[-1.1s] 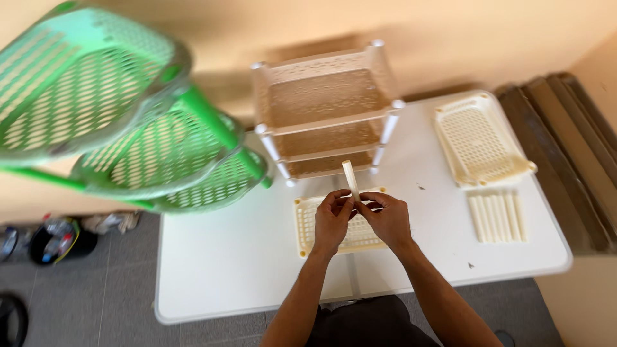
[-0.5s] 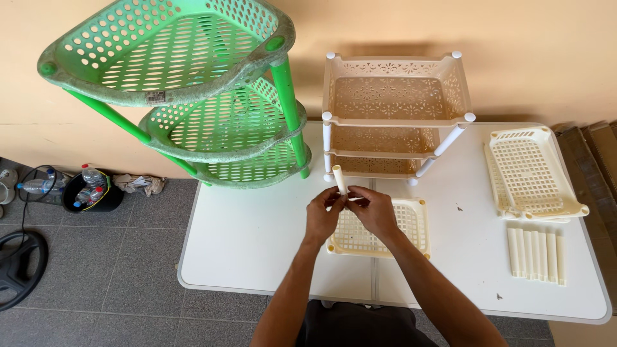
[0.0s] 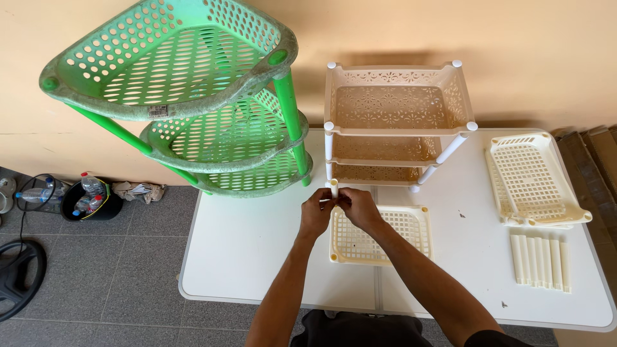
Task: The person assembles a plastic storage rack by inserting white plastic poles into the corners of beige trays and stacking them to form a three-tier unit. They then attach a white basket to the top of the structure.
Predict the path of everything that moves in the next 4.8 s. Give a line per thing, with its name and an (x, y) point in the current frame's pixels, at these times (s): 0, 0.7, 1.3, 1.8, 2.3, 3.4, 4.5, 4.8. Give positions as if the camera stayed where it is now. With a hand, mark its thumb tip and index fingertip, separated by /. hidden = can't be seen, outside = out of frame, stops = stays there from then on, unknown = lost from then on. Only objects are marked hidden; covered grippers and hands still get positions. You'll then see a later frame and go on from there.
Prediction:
left hand: (333, 200)/(333, 193) (334, 202)/(332, 196) (335, 203)/(335, 194) (339, 203)/(335, 199) (334, 221)/(331, 205) stops

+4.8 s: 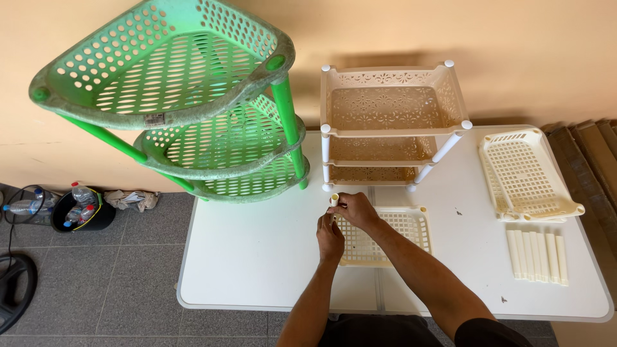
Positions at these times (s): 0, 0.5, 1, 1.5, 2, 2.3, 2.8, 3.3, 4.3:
white plastic pole: (513, 254) (513, 254) (513, 254) (513, 254) (513, 254) (513, 254) (513, 254) (513, 254) (501, 248)
left hand: (334, 221)/(333, 210) (334, 224)/(331, 208) (334, 223)/(332, 209) (334, 223)/(331, 207) (336, 225)/(334, 209) (337, 225)/(334, 210) (350, 228)/(344, 218) (457, 242)/(461, 235) (494, 255)/(495, 254)
right hand: (329, 210)/(332, 203) (333, 208)/(333, 201) (331, 207)/(332, 200) (332, 206)/(332, 197) (333, 207)/(334, 200) (331, 209)/(335, 199) (349, 216)/(352, 199) (465, 238)/(471, 232) (499, 259)/(505, 256)

